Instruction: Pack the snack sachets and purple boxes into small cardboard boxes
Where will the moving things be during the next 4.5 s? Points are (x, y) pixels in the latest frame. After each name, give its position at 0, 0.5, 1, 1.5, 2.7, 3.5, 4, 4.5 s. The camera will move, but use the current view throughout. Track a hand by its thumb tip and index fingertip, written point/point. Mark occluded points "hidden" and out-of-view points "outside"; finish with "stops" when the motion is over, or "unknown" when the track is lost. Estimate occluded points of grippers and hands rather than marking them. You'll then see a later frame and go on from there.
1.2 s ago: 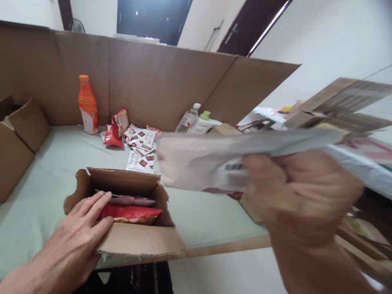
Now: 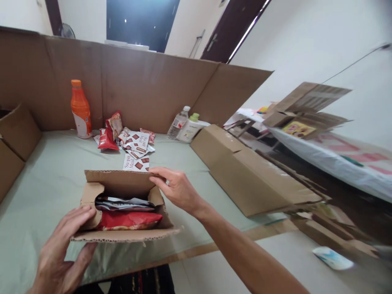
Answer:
small cardboard box: (126, 208) (125, 207) (176, 199) (211, 148) (199, 144) stops
small cardboard box: (10, 167) (10, 167) (10, 167) (10, 167) (10, 167) (105, 189) stops
white Super Meal sachet: (136, 163) (136, 163) (136, 163) (136, 163) (136, 163) (138, 162) (157, 185) (156, 198)
right hand: (152, 177)/(146, 175) (150, 239)/(143, 200) (196, 230)/(197, 198) (208, 156)/(215, 150) (125, 203)/(117, 199) (140, 173)/(137, 166) (181, 188)/(169, 180) (161, 189)/(161, 188)

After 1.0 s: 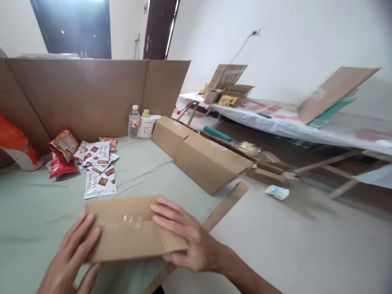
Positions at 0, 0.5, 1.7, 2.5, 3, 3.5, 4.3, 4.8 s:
small cardboard box: (132, 229) (162, 148) (153, 146) stops
small cardboard box: outside outside outside (61, 237) (62, 238) (63, 239) (63, 242) hidden
red snack bag: (64, 144) (64, 144) (64, 144) (64, 144) (64, 144) (64, 144) (64, 144) (64, 153)
white Super Meal sachet: (100, 182) (100, 182) (100, 182) (103, 181) (127, 201) (129, 218) (126, 211) (117, 197)
left hand: (102, 241)/(112, 217) (144, 200)/(144, 183) outside outside unknown
right hand: (162, 254)/(152, 218) (163, 156)/(167, 148) (95, 240)/(86, 237) (107, 194)/(103, 187) (150, 196)/(137, 192) (130, 206)/(131, 204) (126, 204)/(129, 205) (43, 146)/(56, 149)

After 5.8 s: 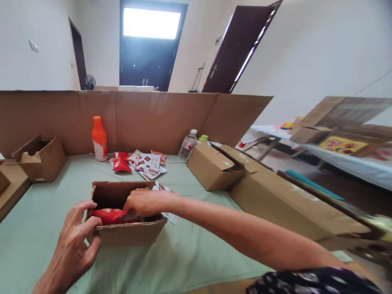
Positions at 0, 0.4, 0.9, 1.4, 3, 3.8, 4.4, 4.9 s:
small cardboard box: (129, 214) (131, 209) (134, 207) (128, 218) (132, 208) (125, 210) (119, 210) (125, 211)
red snack bag: (112, 216) (133, 215) (136, 218) (134, 224) (132, 219) (125, 223) hidden hidden
white Super Meal sachet: (165, 200) (165, 200) (174, 197) (124, 205) (128, 210) hidden hidden hidden
white Super Meal sachet: (148, 162) (148, 162) (148, 162) (148, 162) (156, 164) (115, 214) (122, 209) hidden
left hand: (92, 228)/(103, 226) (109, 231)/(120, 235) (113, 227)/(122, 236) (109, 235)/(124, 234) (106, 236)/(114, 236) (101, 233)/(108, 227) (92, 227)/(94, 213) (92, 227)/(97, 213)
right hand: (136, 215)/(131, 221) (156, 170)/(149, 167) (175, 192)/(175, 193) (139, 204)/(133, 209) (155, 158)/(157, 159) (131, 213)/(125, 219) (153, 210)/(142, 198) (147, 247)/(134, 206)

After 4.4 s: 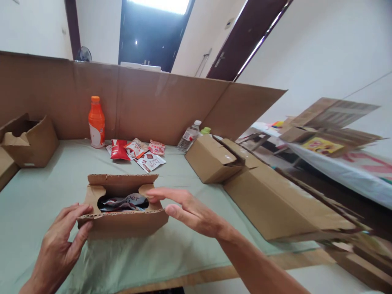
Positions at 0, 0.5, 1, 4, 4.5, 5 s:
small cardboard box: (124, 208) (127, 206) (180, 202) (266, 201) stops
orange Three Squirrels snack bag: (137, 148) (137, 148) (137, 148) (163, 138) (166, 196) (161, 197)
left hand: (89, 222)/(91, 206) (89, 221)/(94, 206) (150, 197)/(157, 184) unknown
right hand: (161, 206)/(144, 191) (146, 239)/(133, 198) (186, 227)/(180, 198) (175, 139)/(170, 143) (206, 198)/(186, 191) (150, 191)/(159, 190)

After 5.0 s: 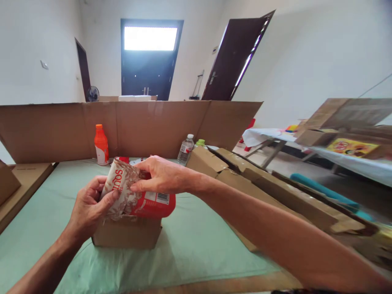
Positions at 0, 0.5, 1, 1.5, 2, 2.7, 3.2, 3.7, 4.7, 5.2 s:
small taped cardboard box: (127, 229) (127, 229) (127, 228) (131, 227) (138, 225) (138, 226) (139, 227) (140, 228) hidden hidden
white Super Meal sachet: (150, 174) (150, 174) (150, 174) (150, 174) (150, 174) (150, 174) (149, 172) (166, 171) (140, 230) (140, 230)
orange Three Squirrels snack bag: (138, 193) (123, 170) (117, 199) (125, 202) (135, 224) (140, 231) (140, 231) (140, 231) hidden hidden
small pink snack packet: (158, 161) (158, 161) (158, 161) (158, 161) (158, 161) (158, 161) (158, 161) (158, 161) (158, 161) (156, 172)
left hand: (124, 190)/(118, 186) (95, 223)/(102, 214) (92, 222)/(97, 228) (91, 230)/(96, 234) (100, 231)/(104, 236) (106, 232)/(121, 234) unknown
right hand: (131, 189)/(138, 189) (129, 168)/(131, 165) (124, 196)/(126, 201) (139, 197)/(140, 206) (128, 217)/(127, 220) (139, 209)/(130, 213) (147, 179)/(147, 176) (172, 180)/(164, 180) (161, 157)/(159, 159) unknown

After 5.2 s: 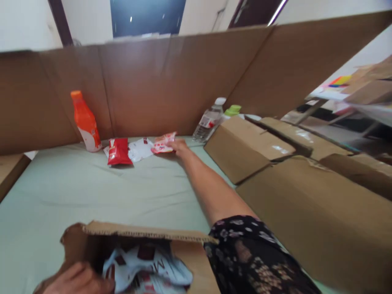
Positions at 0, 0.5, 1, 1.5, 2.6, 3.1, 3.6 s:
small taped cardboard box: hidden outside outside outside (137, 265) (129, 260) (189, 248)
small pink snack packet: (165, 165) outside (127, 271) (127, 271) hidden hidden hidden

